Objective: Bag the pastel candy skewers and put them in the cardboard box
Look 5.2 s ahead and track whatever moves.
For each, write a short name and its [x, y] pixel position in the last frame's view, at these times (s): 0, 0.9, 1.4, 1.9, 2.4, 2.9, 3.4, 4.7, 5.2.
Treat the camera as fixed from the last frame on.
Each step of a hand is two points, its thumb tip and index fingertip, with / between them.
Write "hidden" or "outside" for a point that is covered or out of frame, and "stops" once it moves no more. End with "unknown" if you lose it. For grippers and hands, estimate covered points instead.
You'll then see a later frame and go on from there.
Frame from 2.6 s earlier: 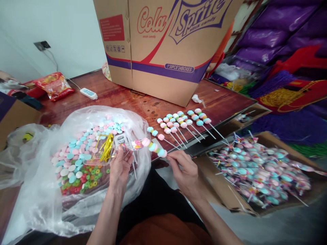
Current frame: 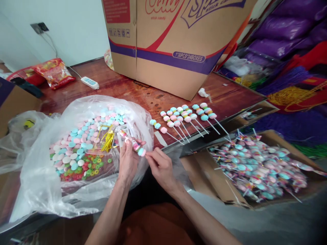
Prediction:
pastel candy skewer with pink tip: [135, 146] [132, 145] [131, 145] [130, 146] [124, 141] [118, 138] [119, 137] [111, 143] [83, 155]
clear printed candy sleeve: [130, 140] [128, 142] [127, 143] [127, 145] [124, 141] [118, 138] [119, 137] [111, 143] [83, 155]
left hand: [132, 139]/[136, 140] [131, 142]/[138, 145] [126, 139]/[128, 140] [125, 140]/[132, 142] [128, 142]/[135, 143] [122, 141]/[128, 142] [124, 145]/[127, 150] [117, 145]/[124, 147] [89, 161]/[96, 157]
right hand: [149, 155]/[144, 158] [145, 153]/[139, 154] [138, 155]/[140, 150] [136, 152]/[139, 160] [134, 151]/[132, 153] [133, 157]/[130, 162] [128, 155]/[126, 158] [125, 159]/[127, 166] [97, 159]/[98, 168]

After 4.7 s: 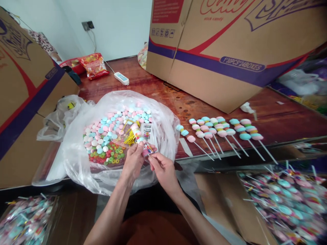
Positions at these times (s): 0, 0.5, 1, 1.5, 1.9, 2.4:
pastel candy skewer with pink tip: [139, 137] [113, 142] [101, 144] [96, 142] [105, 139] [123, 139]
clear printed candy sleeve: [139, 137] [113, 142] [101, 144] [96, 142] [105, 139] [123, 139]
gold twist tie: hidden hidden hidden hidden [117, 143] [123, 150]
left hand: [146, 142]/[150, 145] [120, 149]/[125, 147] [100, 153]/[106, 159] [95, 150]/[105, 151] [104, 146]/[109, 149] [119, 153]/[121, 154]
right hand: [150, 157]/[150, 164] [125, 149]/[123, 157] [128, 138]/[128, 142] [125, 135]/[125, 133] [119, 144]/[121, 141] [124, 150]/[126, 150]

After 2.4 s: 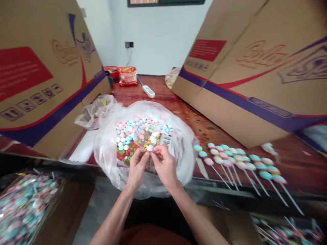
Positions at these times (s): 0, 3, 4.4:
left hand: [149, 152]/[147, 155] [168, 150]/[170, 149] [201, 165]/[192, 170]

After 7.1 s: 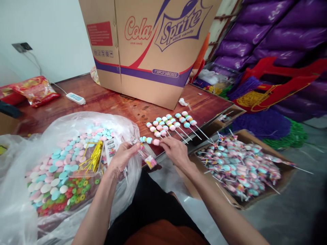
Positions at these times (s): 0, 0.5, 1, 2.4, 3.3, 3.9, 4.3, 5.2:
pastel candy skewer with blue tip: [150, 141] [149, 141] [147, 142] [150, 159] [140, 161] [135, 163] [130, 163] [132, 162]
clear printed candy sleeve: [147, 157] [146, 157] hidden [126, 155] [126, 155] [122, 156] [123, 159] [128, 160]
right hand: [162, 142]/[160, 145] [160, 143]/[158, 146] [155, 143]/[154, 146] [167, 165]/[163, 167] [156, 166]/[152, 170] [148, 169]/[146, 175] [144, 172]/[141, 176] [144, 171]/[139, 174]

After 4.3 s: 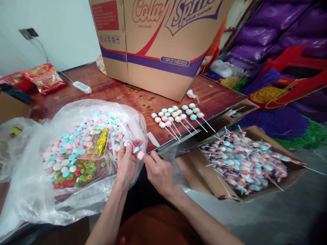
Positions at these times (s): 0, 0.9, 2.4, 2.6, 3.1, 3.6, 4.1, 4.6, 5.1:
pastel candy skewer with blue tip: [135, 149] [137, 148] [133, 146] [129, 145] [128, 146] [103, 145] [59, 163] [66, 157] [103, 146]
clear printed candy sleeve: [128, 144] [133, 145] [131, 145] [127, 144] [128, 146] [103, 145] [59, 163] [66, 157] [103, 146]
gold twist tie: hidden hidden hidden hidden hidden hidden hidden [87, 135] [97, 161]
left hand: [131, 142]/[133, 143] [139, 143]/[141, 146] [133, 142]/[134, 144] [131, 142]/[133, 143] [136, 147]/[137, 145] [117, 152]/[123, 147] [69, 171]/[72, 179] [71, 166]/[77, 171] [103, 161]/[101, 160]
right hand: [148, 158]/[144, 162] [147, 157]/[143, 160] [144, 153]/[141, 157] [144, 154]/[139, 155] [141, 159]/[140, 168] [120, 158]/[123, 160] [97, 145]/[98, 148] [94, 139]/[92, 141] [102, 160]/[108, 164]

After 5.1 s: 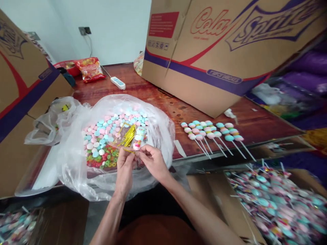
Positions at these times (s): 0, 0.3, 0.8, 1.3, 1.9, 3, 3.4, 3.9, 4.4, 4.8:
pastel candy skewer with blue tip: [139, 139] [149, 139] [168, 146] [175, 142] [209, 187] hidden hidden hidden hidden hidden
clear printed candy sleeve: [139, 139] [149, 139] [168, 146] [175, 142] [209, 189] hidden hidden hidden hidden hidden
clear printed candy sleeve: hidden hidden hidden hidden hidden [148, 135] [160, 143] [182, 153] [181, 151] [179, 145]
gold twist tie: [131, 151] [141, 150] [162, 154] [177, 159] [213, 165] hidden hidden hidden hidden hidden
left hand: [138, 153]/[135, 152] [145, 150]/[143, 155] [167, 156]/[162, 157] [180, 156]/[173, 156] [204, 156]/[204, 167] [150, 143]/[150, 142] [163, 143]/[163, 143] [176, 147]/[174, 148] [179, 144]/[173, 149] [175, 138]/[167, 144]
right hand: [136, 152]/[139, 157] [148, 154]/[148, 157] [169, 159]/[170, 162] [185, 163]/[177, 159] [215, 168]/[210, 169] [275, 180]/[271, 189] [182, 157]/[179, 152] [186, 153]/[185, 159] [195, 150]/[192, 162] [201, 143]/[195, 155]

